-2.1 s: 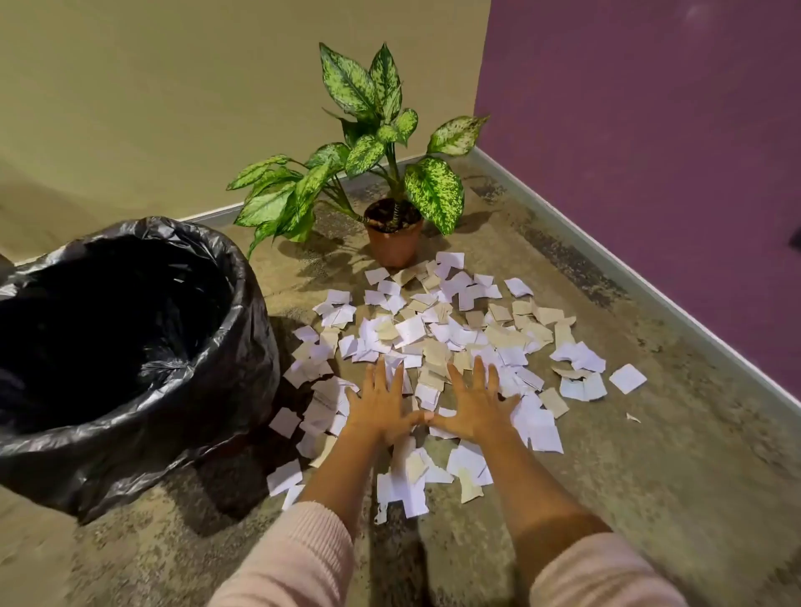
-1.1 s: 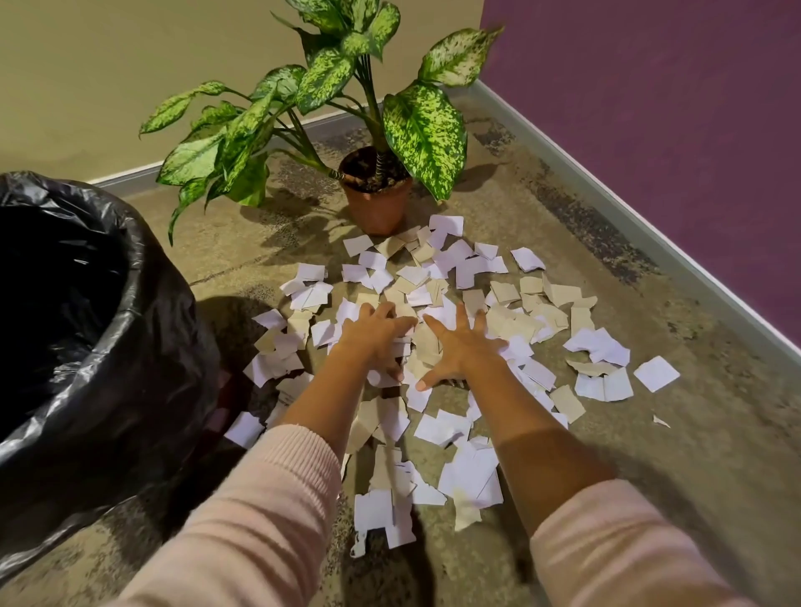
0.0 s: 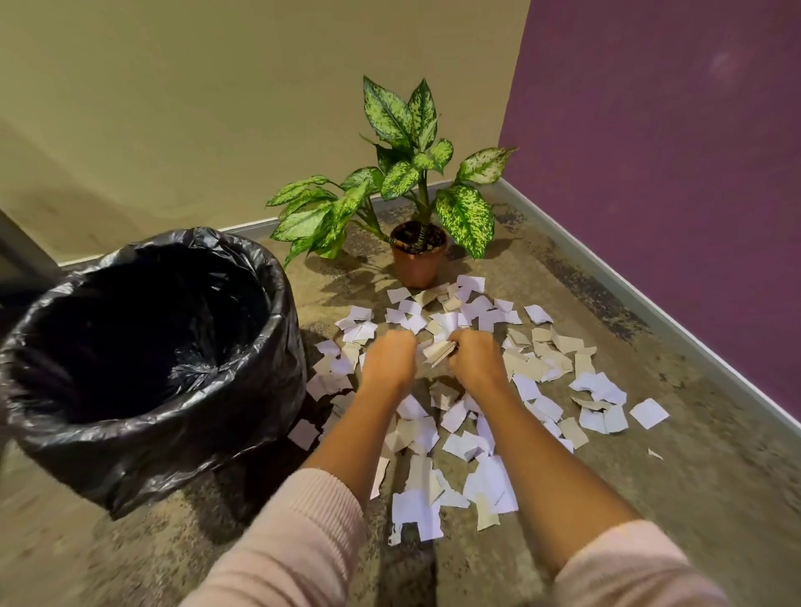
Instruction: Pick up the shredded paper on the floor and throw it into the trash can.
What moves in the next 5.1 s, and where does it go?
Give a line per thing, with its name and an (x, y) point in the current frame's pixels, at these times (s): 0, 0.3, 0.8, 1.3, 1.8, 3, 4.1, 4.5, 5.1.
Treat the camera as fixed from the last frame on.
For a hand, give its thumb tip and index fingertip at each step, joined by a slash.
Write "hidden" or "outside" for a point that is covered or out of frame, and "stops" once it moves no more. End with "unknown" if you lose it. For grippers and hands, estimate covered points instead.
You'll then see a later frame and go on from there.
handful of torn paper scraps: (436, 349) (403, 281) (202, 244) (178, 353) hidden hidden hidden hidden hidden
handful of torn paper scraps: hidden hidden hidden hidden hidden (396, 431) (397, 428) (398, 442) (412, 324)
left hand: (395, 355)/(403, 358) (355, 293)/(364, 289) (162, 245)/(150, 254) (128, 332)/(133, 317) (188, 286)/(180, 268) (381, 477)/(350, 395) (379, 471)/(385, 430) (374, 456)/(382, 447) (380, 342)/(395, 330)
right hand: (454, 353)/(449, 345) (423, 289)/(412, 276) (233, 248)/(221, 244) (200, 312)/(181, 284) (198, 264)/(196, 238) (418, 412)/(443, 373) (407, 448)/(392, 424) (420, 452)/(415, 447) (425, 334)/(416, 334)

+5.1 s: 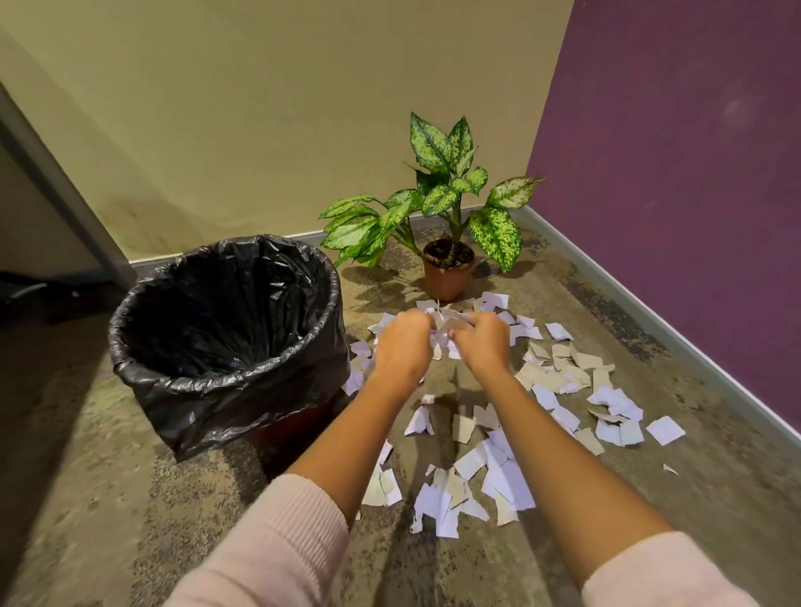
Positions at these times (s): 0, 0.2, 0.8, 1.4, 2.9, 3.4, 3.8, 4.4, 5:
handful of torn paper scraps: (444, 325) (412, 269) (266, 272) (243, 300) (279, 345) (279, 345) (279, 345) hidden hidden
handful of torn paper scraps: hidden (359, 480) (359, 480) (359, 480) (368, 480) (362, 484) (371, 491) (456, 462) (465, 458)
left hand: (417, 337)/(430, 329) (399, 286)/(398, 278) (232, 285)/(237, 282) (241, 333)/(243, 300) (372, 492)/(359, 440) (352, 518)/(337, 448) (358, 497)/(359, 486) (422, 440)/(425, 430) (466, 507)/(460, 433)
right hand: (456, 333)/(448, 334) (424, 278)/(413, 276) (280, 274)/(272, 261) (251, 311)/(263, 283) (390, 428)/(387, 406) (374, 496)/(360, 455) (393, 486)/(382, 483) (489, 436)/(480, 413) (459, 472)/(471, 422)

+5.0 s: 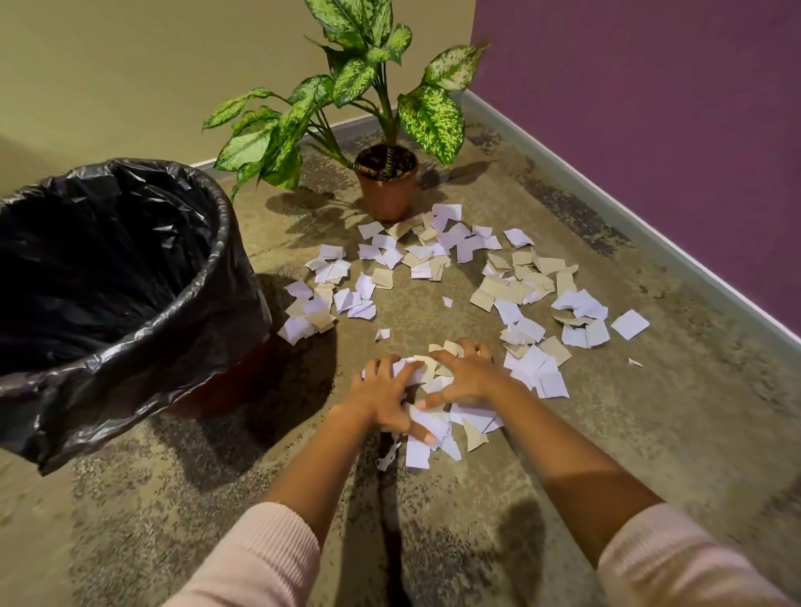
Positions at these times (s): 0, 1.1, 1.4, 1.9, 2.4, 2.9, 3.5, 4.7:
handful of torn paper scraps: (428, 390) (418, 391) (403, 319) (295, 157) (92, 170) (141, 307) (141, 307) hidden
left hand: (432, 441)/(421, 364) (390, 392)/(403, 378) (380, 332)/(393, 308) (265, 189)/(277, 155) (75, 191)/(88, 159) (109, 248)/(135, 232) (273, 203)/(287, 187) (395, 386)/(399, 376)
right hand: (422, 407)/(432, 351) (436, 400)/(432, 389) (428, 329)/(412, 318) (334, 183)/(308, 169) (146, 177)/(126, 157) (118, 223)/(133, 187) (303, 191)/(295, 181) (452, 406)/(436, 398)

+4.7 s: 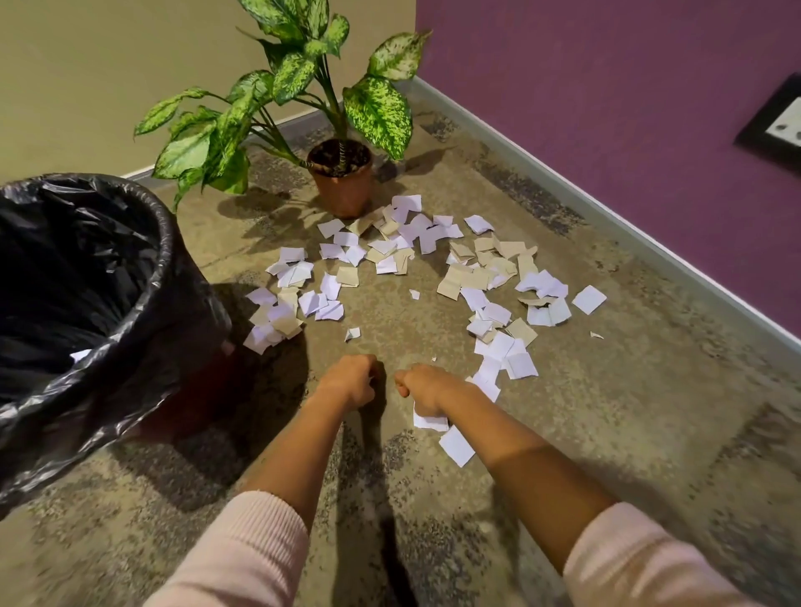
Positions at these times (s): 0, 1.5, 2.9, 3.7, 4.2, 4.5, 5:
handful of torn paper scraps: (507, 325) (469, 322) (444, 333) (387, 232) (205, 158) (112, 210) (132, 323)
left hand: (369, 385)/(373, 374) (433, 356)/(381, 299) (427, 361)/(432, 336) (339, 227)/(344, 208) (107, 145)/(111, 138) (22, 202)/(21, 203) (37, 302)/(25, 275)
right hand: (428, 398)/(410, 392) (500, 294)/(513, 278) (470, 326)/(462, 318) (384, 231)/(394, 224) (155, 128)/(202, 114) (46, 185)/(71, 176) (28, 264)/(37, 244)

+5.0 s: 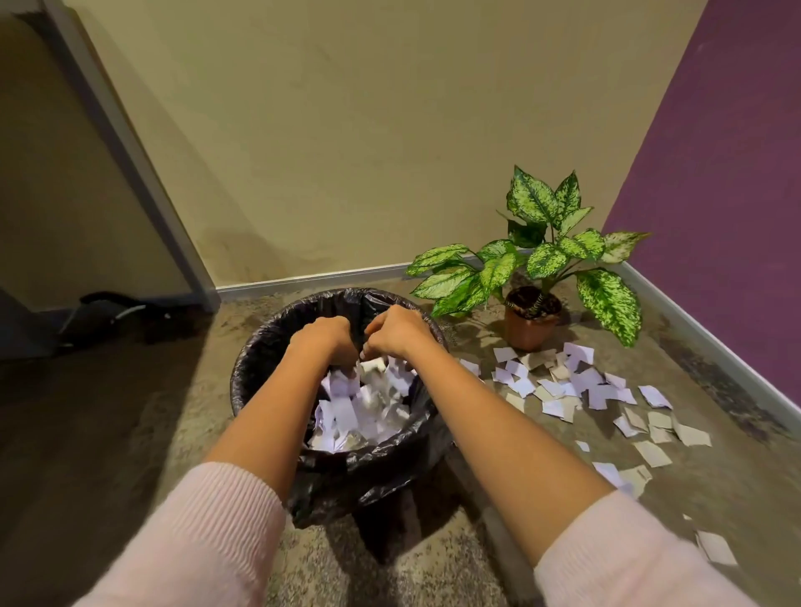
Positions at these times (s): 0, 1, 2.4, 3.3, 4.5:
handful of torn paper scraps: hidden (604, 532) (614, 554) (645, 596) (602, 494)
left hand: (348, 375)/(342, 352) (537, 389)/(535, 366) (560, 574)/(561, 568) outside/(617, 603) (563, 507)/(581, 464)
right hand: (362, 353)/(365, 339) (579, 398)/(567, 396) (604, 550)/(586, 544) outside/(639, 574) (614, 526)/(597, 460)

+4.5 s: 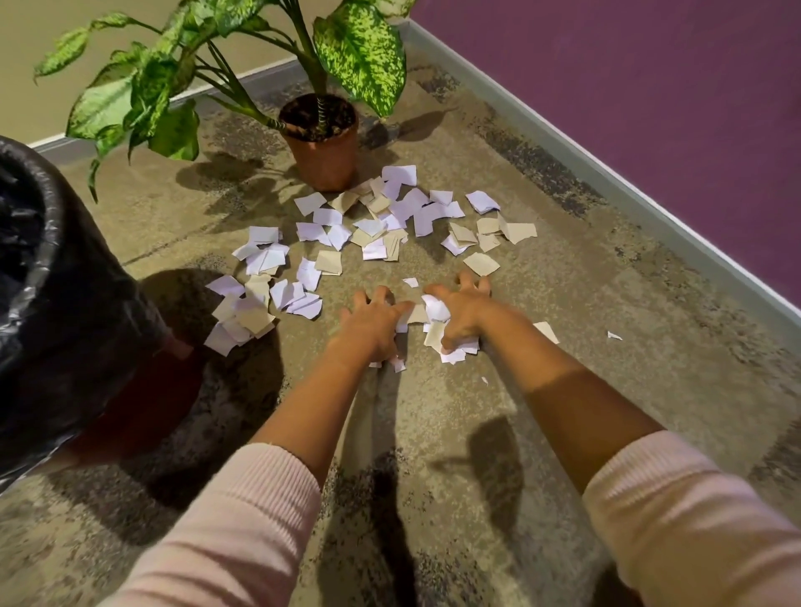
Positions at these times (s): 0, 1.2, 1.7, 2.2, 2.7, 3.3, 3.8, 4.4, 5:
handful of torn paper scraps: (433, 325) (402, 282) (161, 148) outside outside hidden hidden hidden hidden
tiny white paper scrap: hidden (392, 375) (392, 375) (392, 375) (392, 375) (392, 375) (392, 375) (396, 372) (479, 358)
left hand: (394, 355)/(409, 303) (311, 295)/(329, 292) (69, 139)/(85, 141) outside outside (121, 161)/(120, 129) (339, 345)/(348, 329) (370, 375)/(372, 362) (373, 365)/(373, 360)
right hand: (448, 353)/(427, 291) (397, 290)/(383, 268) (134, 122)/(124, 115) outside outside (185, 185)/(175, 177) (404, 336)/(382, 334) (397, 370)/(392, 359) (476, 361)/(485, 364)

